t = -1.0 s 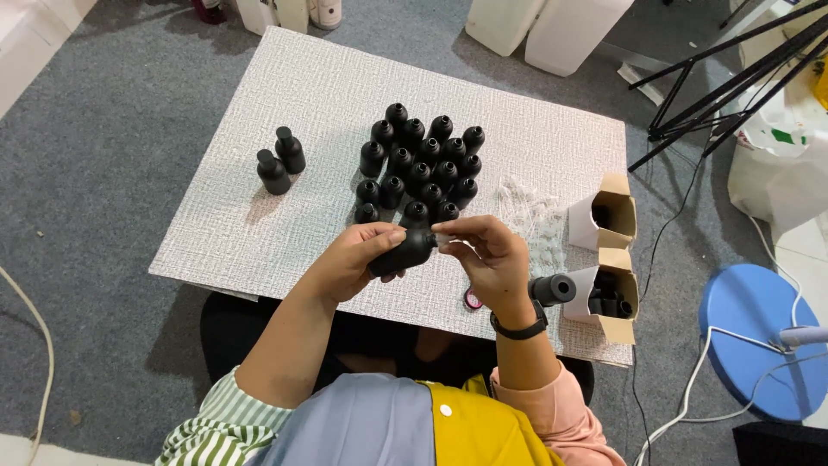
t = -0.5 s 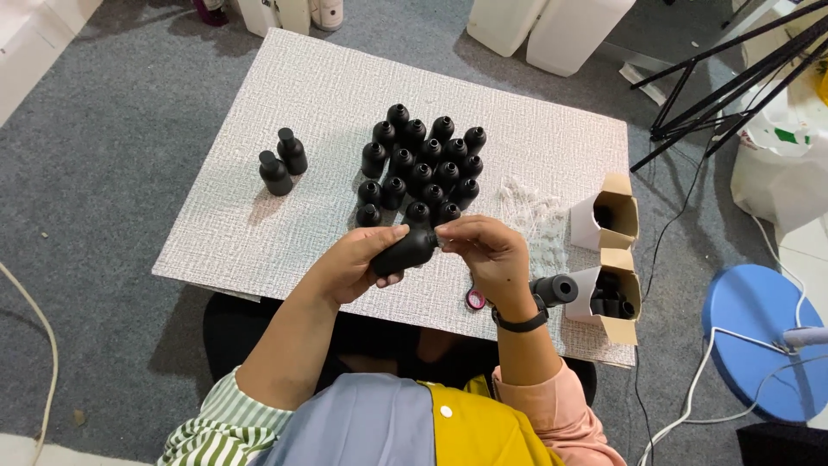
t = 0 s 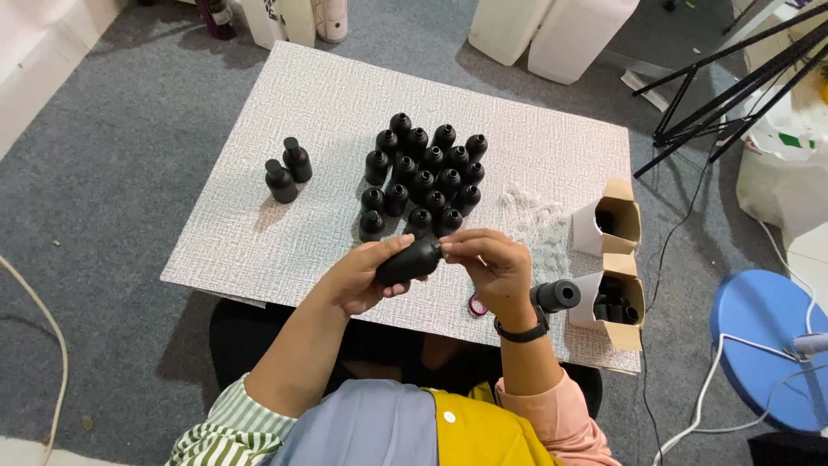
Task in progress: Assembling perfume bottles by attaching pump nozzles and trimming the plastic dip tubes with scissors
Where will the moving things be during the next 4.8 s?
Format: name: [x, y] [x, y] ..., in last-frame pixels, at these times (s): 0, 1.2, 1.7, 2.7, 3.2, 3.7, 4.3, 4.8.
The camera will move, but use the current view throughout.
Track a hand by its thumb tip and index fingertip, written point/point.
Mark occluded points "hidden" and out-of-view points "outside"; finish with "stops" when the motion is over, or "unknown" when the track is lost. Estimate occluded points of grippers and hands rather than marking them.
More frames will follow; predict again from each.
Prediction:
black perfume bottle: [409, 261] [413, 262] [427, 258] [446, 279] [449, 275] [447, 279] [442, 279] [439, 286]
clear pump nozzle: [446, 249] [449, 247] [454, 233] [440, 247] [442, 239] [441, 248] [435, 249] [435, 250]
left hand: [407, 231]/[415, 258] [412, 230]/[421, 258] [413, 234]/[430, 235] [448, 241]/[443, 231] [442, 234]/[451, 228] [447, 241]/[448, 233] [443, 240]/[447, 239] [435, 229]/[442, 235]
right hand: [449, 248]/[444, 246] [452, 243]/[446, 241] [430, 282]/[425, 229] [435, 277]/[435, 246] [441, 274]/[441, 253] [436, 277]/[435, 257] [427, 277]/[430, 255] [434, 281]/[427, 260]

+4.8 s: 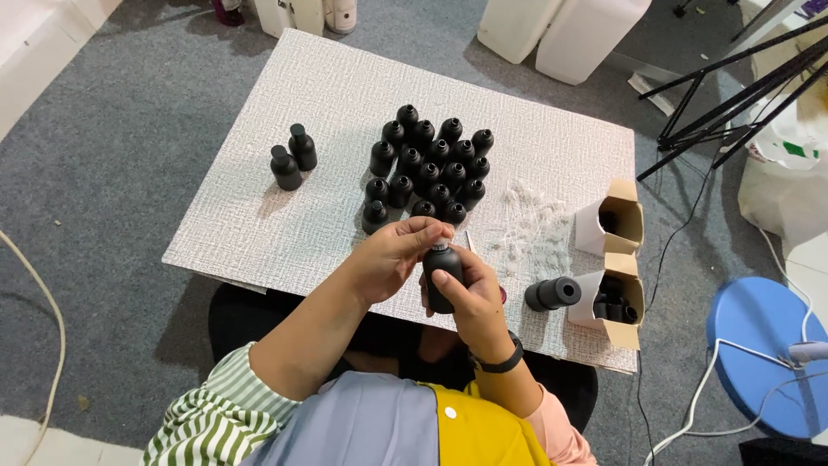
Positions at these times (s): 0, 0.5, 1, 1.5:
black perfume bottle: [442, 278] [440, 263] [420, 261] [395, 254]
clear pump nozzle: [440, 242] [444, 229] [411, 222] [409, 219]
left hand: [441, 221]/[448, 227] [432, 228]/[453, 226] [420, 218]/[433, 237] [398, 207]/[409, 221]
right hand: [439, 272]/[431, 252] [436, 258]/[434, 232] [445, 272]/[429, 235] [600, 207]/[611, 195]

